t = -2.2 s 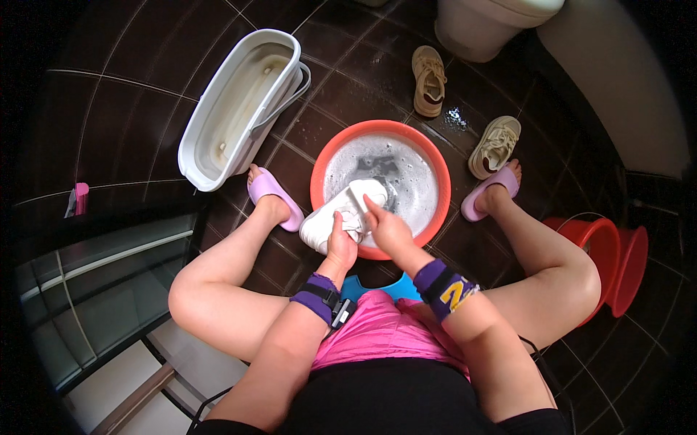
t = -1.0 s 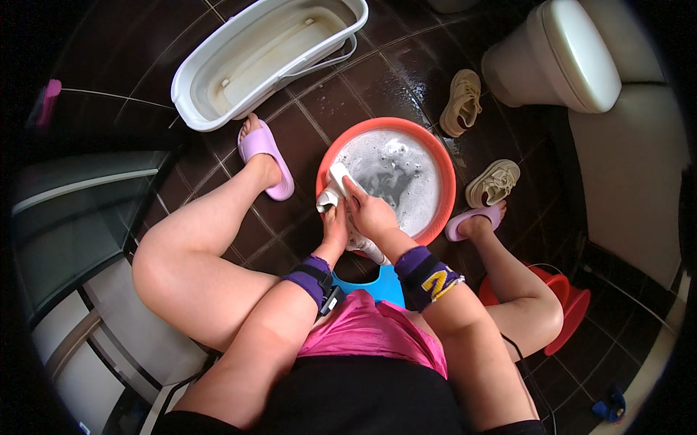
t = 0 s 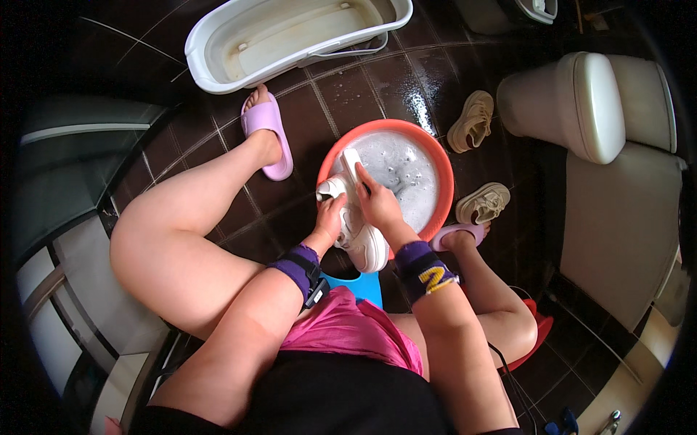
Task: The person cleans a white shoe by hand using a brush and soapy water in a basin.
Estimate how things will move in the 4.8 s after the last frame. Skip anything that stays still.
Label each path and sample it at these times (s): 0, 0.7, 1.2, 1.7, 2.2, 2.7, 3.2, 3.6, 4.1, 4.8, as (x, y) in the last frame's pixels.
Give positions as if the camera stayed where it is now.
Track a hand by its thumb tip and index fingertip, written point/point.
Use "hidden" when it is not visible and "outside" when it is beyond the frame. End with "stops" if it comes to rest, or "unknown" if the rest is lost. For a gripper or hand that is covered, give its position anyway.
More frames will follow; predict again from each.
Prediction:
white sneaker: (355, 225) (349, 224) (358, 204) (351, 188) (372, 189) (409, 198) (419, 203) (410, 193) (414, 196) (409, 188)
white scrub brush with blue-accented handle: (354, 169) (358, 213) (381, 157) (387, 178) (405, 188) (441, 213) (428, 220) (419, 217) (405, 212) (395, 211)
left hand: (343, 194)/(347, 193) (329, 186)/(338, 187) (349, 179)/(352, 185) (321, 164)/(334, 161) (372, 174)/(385, 177) (402, 190)/(409, 176) (397, 183)/(409, 174) (388, 180)/(396, 179) (382, 177)/(397, 169) (373, 169)/(398, 167)
right hand: (362, 192)/(361, 171) (361, 229)/(359, 205) (377, 170)/(384, 153) (383, 190)/(388, 178) (399, 212)/(413, 188) (424, 240)/(445, 217) (414, 246)/(435, 223) (408, 245)/(428, 222) (402, 246)/(416, 226) (397, 243)/(410, 227)

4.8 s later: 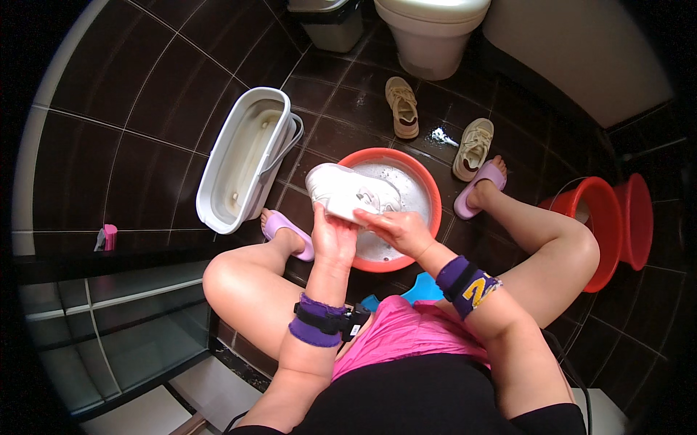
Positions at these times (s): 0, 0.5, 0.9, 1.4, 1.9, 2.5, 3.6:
white sneaker: (354, 192) (357, 195) (352, 200) (356, 201) (355, 209) (363, 204) (361, 222)
white scrub brush with blue-accented handle: (345, 212) (370, 212) (363, 180) (351, 211) (368, 194) (410, 215) (360, 224)
left hand: (315, 201)/(339, 187) (323, 206)/(344, 195) (335, 206)/(348, 194) (344, 209)/(358, 198) (343, 207)/(361, 198) (352, 199)/(359, 192) (363, 215)/(372, 210)
right hand: (375, 231)/(359, 213) (386, 231)/(378, 209) (370, 217)/(366, 191) (367, 230)/(363, 206) (378, 219)/(377, 195) (412, 226)/(415, 222) (370, 233)/(362, 213)

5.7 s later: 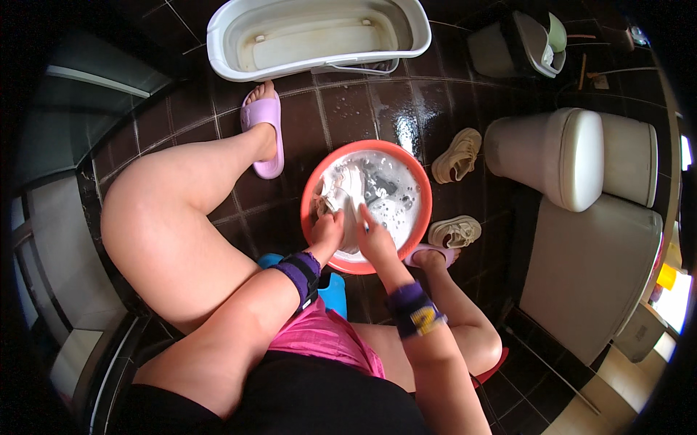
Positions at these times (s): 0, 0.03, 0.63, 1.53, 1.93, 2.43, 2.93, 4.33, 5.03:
white scrub brush with blue-accented handle: (360, 212) (361, 194) (359, 179) (351, 232) (343, 212) (365, 188) (372, 177) (352, 214) (360, 220)
left hand: (342, 209)/(337, 221) (343, 209)/(338, 221) (341, 210)/(337, 222) (332, 202)/(336, 208) (329, 200)/(333, 207) (342, 200)/(339, 209) (338, 199)/(335, 210) (322, 209)/(328, 211) unknown
right hand: (361, 223)/(365, 205) (361, 212)/(367, 194) (355, 191)/(362, 172) (351, 239)/(355, 219) (344, 225)/(348, 206) (362, 205)/(367, 186) (364, 190)/(372, 172) (360, 230)/(361, 212) (361, 235)/(363, 215)

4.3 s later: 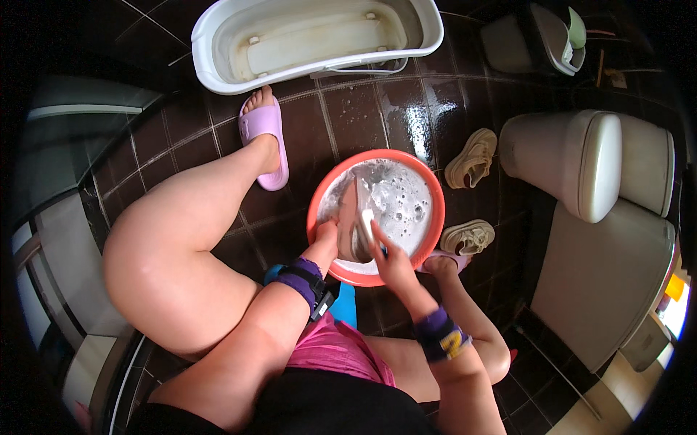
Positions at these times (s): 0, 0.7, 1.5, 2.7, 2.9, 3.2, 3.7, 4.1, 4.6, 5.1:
white sneaker: (355, 217) (359, 217) (363, 216) (389, 210) (379, 209) (386, 210) (389, 213) (379, 215) (374, 215) (368, 217)
white scrub brush with blue-accented handle: (371, 228) (380, 235) (380, 246) (383, 219) (368, 254) (365, 227) (378, 239) (394, 228) (389, 229) (397, 216)
right hand: (380, 246)/(381, 226) (380, 251)/(383, 229) (380, 265)/(385, 242) (381, 235)/(385, 217) (368, 273)/(370, 251) (367, 247)/(370, 226) (362, 251)/(367, 230) (387, 244)/(393, 227) (385, 246)/(392, 228) (388, 230)/(396, 213)

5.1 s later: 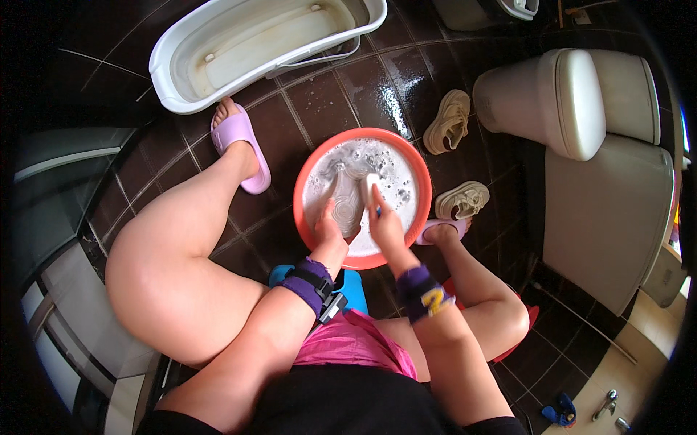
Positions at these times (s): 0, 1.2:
white scrub brush with blue-accented handle: (374, 191) (350, 213)
right hand: (367, 208)/(372, 189) (349, 232)/(349, 210)

